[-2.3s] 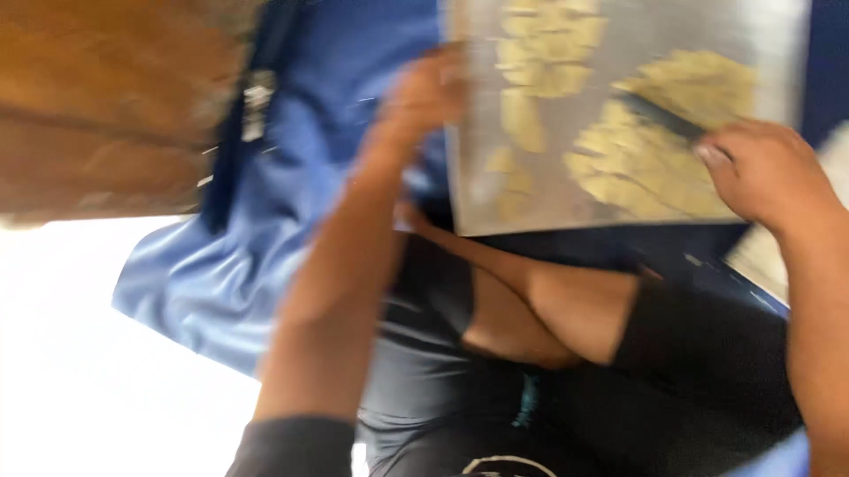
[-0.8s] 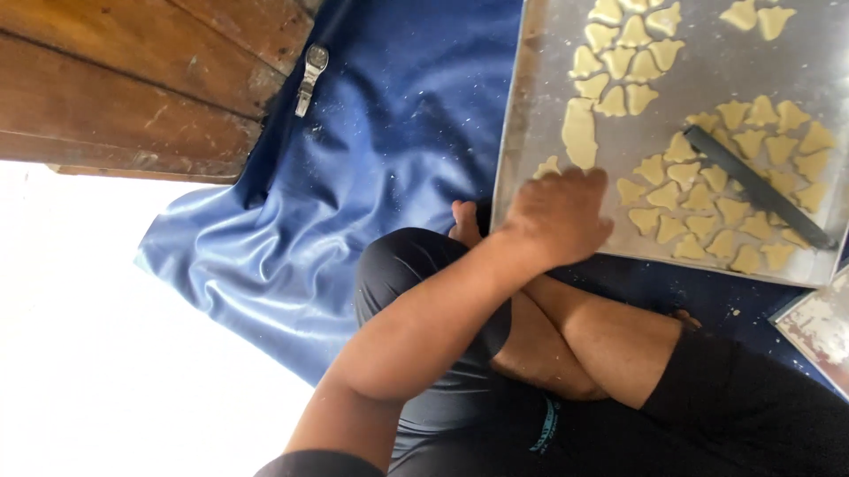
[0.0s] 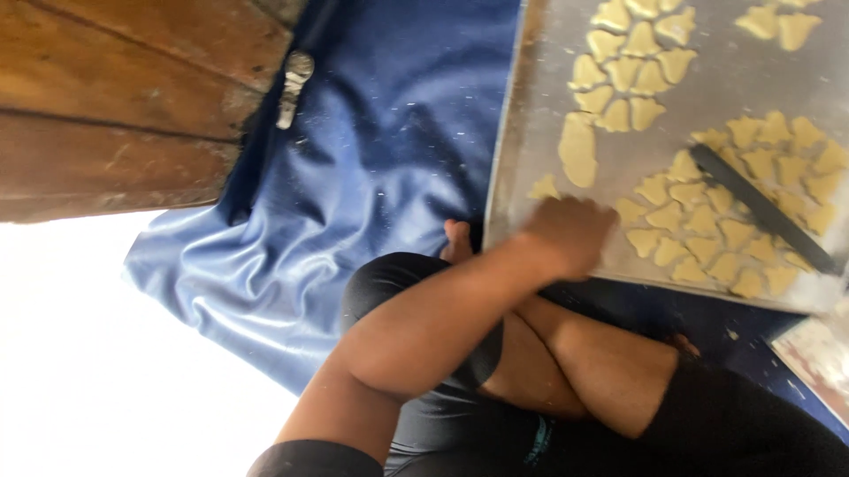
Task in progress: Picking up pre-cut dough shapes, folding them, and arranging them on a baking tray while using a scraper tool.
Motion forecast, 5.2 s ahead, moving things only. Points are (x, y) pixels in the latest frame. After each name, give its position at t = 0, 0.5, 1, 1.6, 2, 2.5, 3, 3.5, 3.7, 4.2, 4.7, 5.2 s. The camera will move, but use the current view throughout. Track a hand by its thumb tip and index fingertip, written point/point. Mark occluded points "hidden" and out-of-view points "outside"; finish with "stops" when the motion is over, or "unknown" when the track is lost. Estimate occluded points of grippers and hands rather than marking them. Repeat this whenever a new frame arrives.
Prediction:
gray pipe rolling pin: (764, 208) (764, 208) (764, 208) (764, 208) (764, 208) (764, 208) (751, 204) (740, 219) (742, 211) (715, 205) (605, 205) (580, 189)
bell-shaped metal cookie cutter: hidden hidden (607, 169) (594, 162) (591, 166) (587, 169) (607, 155) stops
flat oblong piece of dough: (577, 148) (577, 148) (577, 148) (577, 148) (577, 148) (577, 148) (577, 148) (559, 164) (563, 163) (554, 152) (545, 152) (546, 144)
left hand: (588, 246)/(594, 220) (552, 152)/(526, 123) (562, 141)/(531, 111) (564, 140)/(535, 92) (563, 143)/(535, 106) (566, 144)/(537, 115) (542, 152)/(535, 146) (556, 140)/(546, 130) (556, 145)/(547, 140) (547, 122)/(539, 121) (512, 113)/(509, 107) (501, 131)/(501, 129)

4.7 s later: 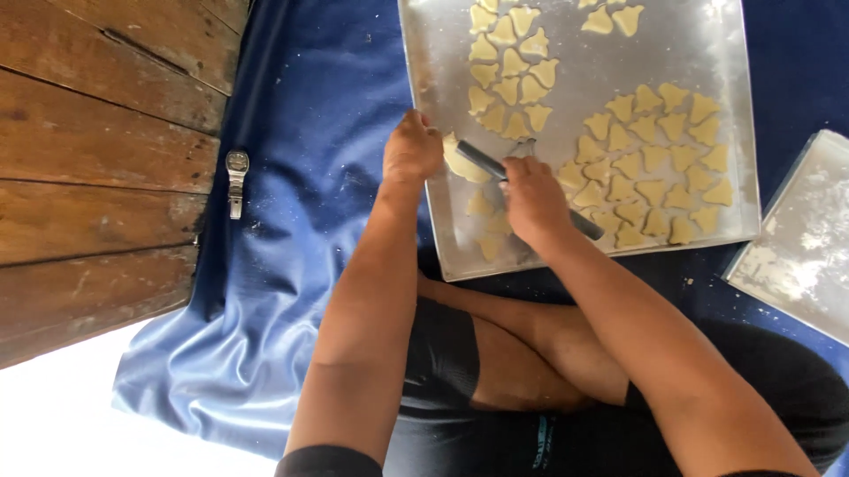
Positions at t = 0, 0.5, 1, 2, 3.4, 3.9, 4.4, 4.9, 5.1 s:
gray pipe rolling pin: (529, 189) (502, 179) (502, 176) (498, 170) (491, 138) (327, 100) (330, 96) (337, 101) (337, 102)
bell-shaped metal cookie cutter: (524, 148) (524, 148) (524, 148) (524, 148) hidden (521, 165) (481, 169) (482, 177) (482, 177)
left hand: (426, 134)/(424, 129) (425, 151)/(426, 149) (423, 158)/(426, 151) (420, 162)/(421, 150) (444, 131)/(422, 115) (387, 109)/(382, 103) (388, 94)/(386, 87) stops
right hand: (503, 185)/(506, 166) (469, 174)/(471, 163) (481, 168)/(478, 155) (441, 183)/(484, 133) (512, 176)/(514, 151) (524, 173)/(525, 155) (484, 182)/(482, 176) stops

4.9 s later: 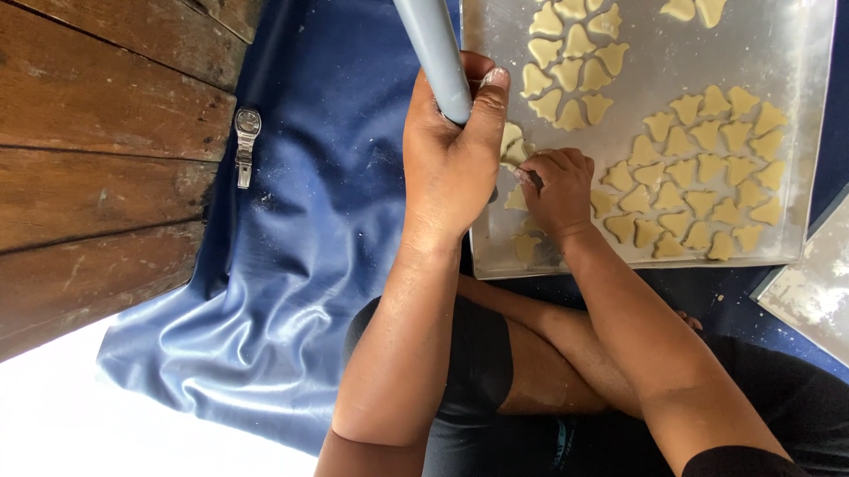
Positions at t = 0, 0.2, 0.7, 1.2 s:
bell-shaped metal cookie cutter: (528, 170) (529, 171) (552, 156) (521, 146)
right hand: (524, 177)/(525, 172) (525, 179)/(526, 166) (550, 163)/(546, 142) (534, 176)/(516, 140)

